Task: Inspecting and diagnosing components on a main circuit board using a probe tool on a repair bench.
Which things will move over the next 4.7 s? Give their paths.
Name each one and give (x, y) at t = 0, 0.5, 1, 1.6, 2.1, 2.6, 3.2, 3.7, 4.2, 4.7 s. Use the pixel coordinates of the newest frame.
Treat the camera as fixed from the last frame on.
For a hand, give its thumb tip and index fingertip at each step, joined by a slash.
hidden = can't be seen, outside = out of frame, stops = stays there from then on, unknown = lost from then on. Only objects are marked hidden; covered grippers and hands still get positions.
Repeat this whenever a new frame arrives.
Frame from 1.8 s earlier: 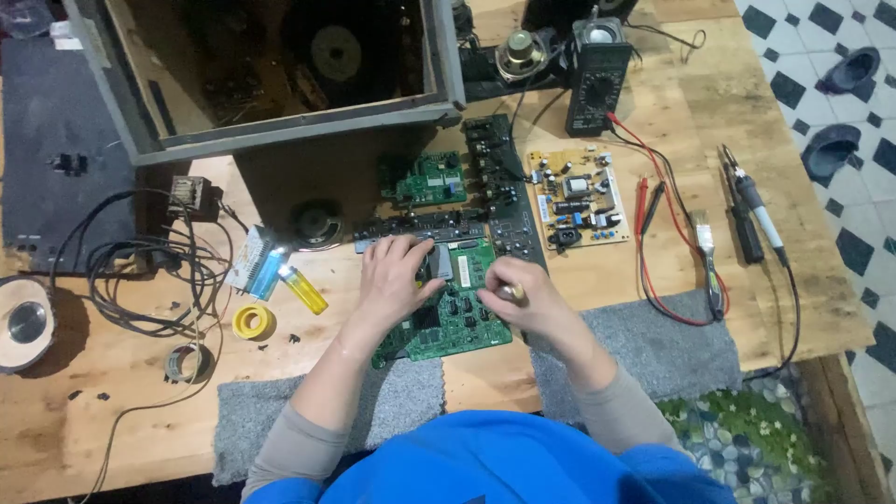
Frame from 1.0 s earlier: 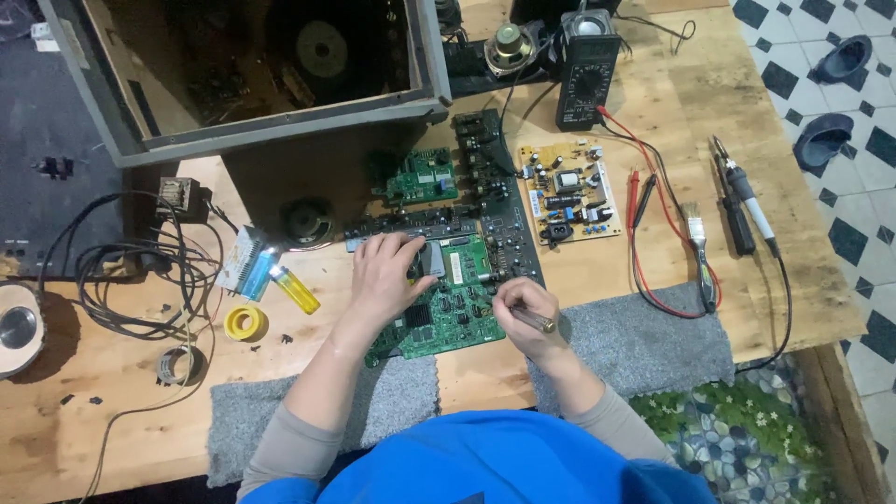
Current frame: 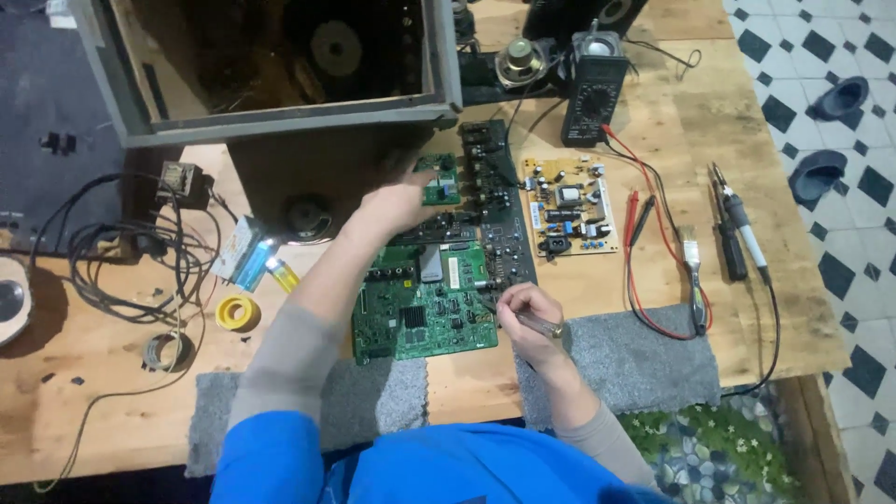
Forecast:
narrow black circuit board: (420, 232) (420, 232) (420, 232) (424, 215) (427, 210) (427, 207) (417, 206) stops
left hand: (434, 218)/(433, 183) (424, 203)/(432, 174) (431, 197)/(428, 166) (405, 217)/(416, 210) (410, 207)/(415, 216) (383, 244)/(371, 216) (367, 232)/(355, 206) (368, 239)/(355, 209) (374, 240)/(358, 214) (402, 228)/(400, 198)

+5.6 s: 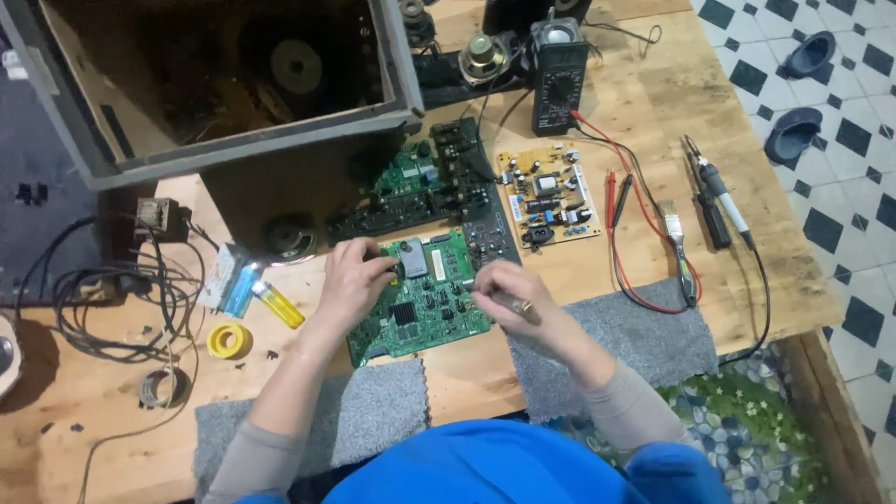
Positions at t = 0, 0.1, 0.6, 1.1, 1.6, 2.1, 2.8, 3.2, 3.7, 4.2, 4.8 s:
metal probe tool with brass end: (510, 301) (514, 289) (495, 255) (496, 246) (500, 243) (502, 240) (493, 242) (488, 244) (499, 243) (497, 245) (487, 251)
right hand: (472, 295)/(486, 301) (474, 282)/(488, 287) (461, 249)/(474, 248) (460, 245)/(468, 241) (458, 242)/(472, 242) (462, 239)/(474, 238) (453, 243)/(465, 238) (447, 248)/(461, 245) (464, 240)/(476, 235) (463, 244)/(476, 244) (457, 256)/(457, 241)

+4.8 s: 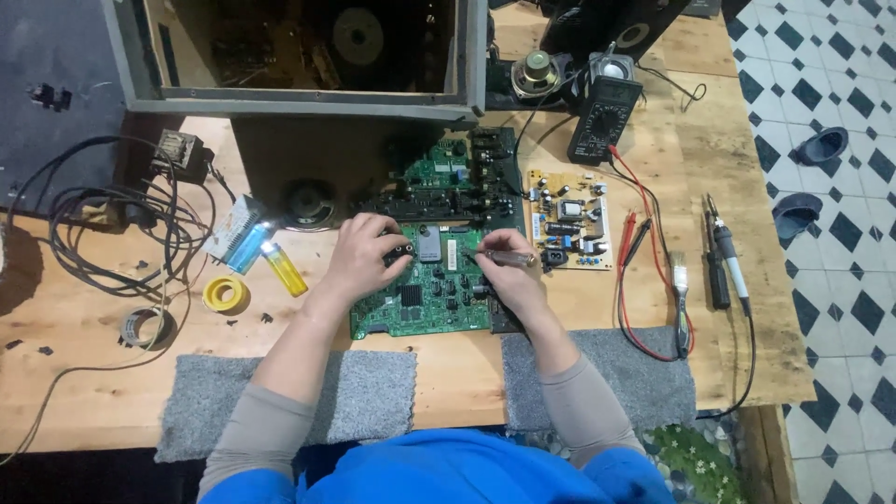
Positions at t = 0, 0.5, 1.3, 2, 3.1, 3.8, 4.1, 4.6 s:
left hand: (408, 258)/(404, 245) (456, 320)/(458, 285) (451, 330)/(462, 292) stops
right hand: (476, 256)/(480, 242) (485, 251)/(493, 235) (488, 252)/(497, 248) (478, 255)/(483, 253) (481, 257)/(481, 250) (492, 259)/(494, 253) stops

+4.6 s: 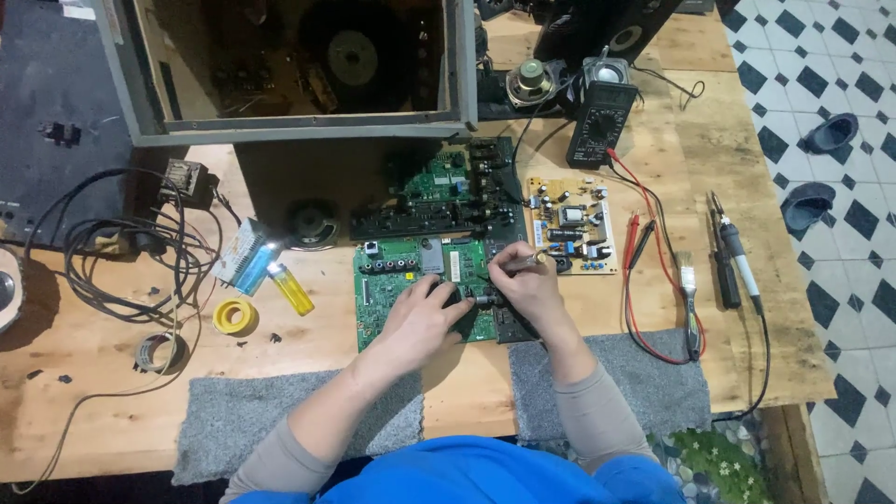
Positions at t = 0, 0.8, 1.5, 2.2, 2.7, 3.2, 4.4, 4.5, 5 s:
left hand: (455, 338)/(465, 304) (455, 338)/(465, 304) (442, 296)/(447, 265) (421, 295)/(423, 259) (409, 273)/(416, 258) (449, 341)/(452, 283) (446, 325)/(450, 280) stops
right hand: (494, 264)/(498, 264) (484, 270)/(490, 269) (499, 260)/(505, 259) (499, 267)/(501, 265) (498, 264)/(501, 262) (490, 273)/(496, 271) (486, 272)/(489, 269) (485, 276)/(488, 265) (492, 282)/(496, 266)

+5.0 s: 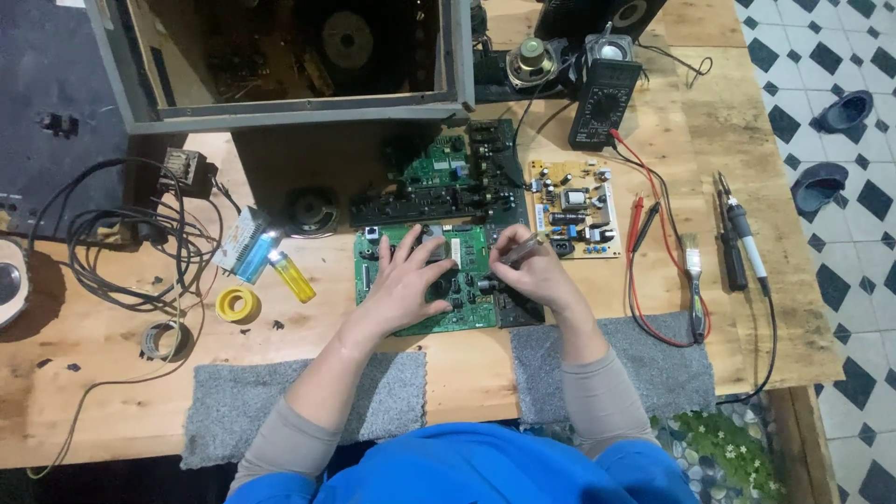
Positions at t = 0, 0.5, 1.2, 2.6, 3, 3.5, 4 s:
metal probe tool with brass end: (519, 251) (521, 248) (528, 341) (527, 344) (518, 346) (510, 338) (522, 344)
right hand: (493, 267)/(497, 250) (490, 265)/(496, 249) (500, 318)/(501, 316) (505, 316)/(498, 321) (492, 321)/(487, 322) (484, 318)/(483, 306) (496, 322)/(490, 323)

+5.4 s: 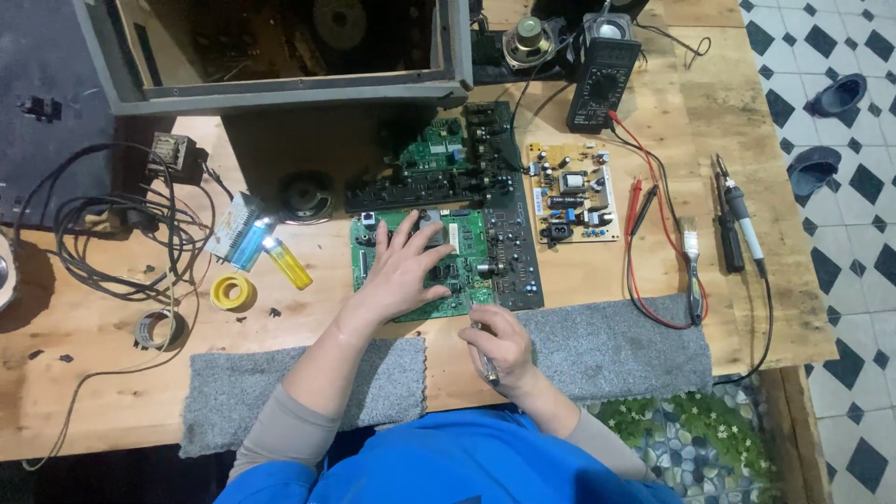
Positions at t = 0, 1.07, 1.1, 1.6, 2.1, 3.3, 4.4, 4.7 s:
metal probe tool with brass end: (484, 358) (487, 335) (486, 335) (500, 357) (498, 366) (510, 357) (518, 331) (532, 322)
right hand: (468, 330)/(463, 336) (468, 308)/(462, 308) (469, 310)/(463, 311) (476, 330)/(470, 338) (472, 335)/(467, 344) (484, 328)/(475, 337) (484, 312)/(488, 313) (497, 307)/(506, 307)

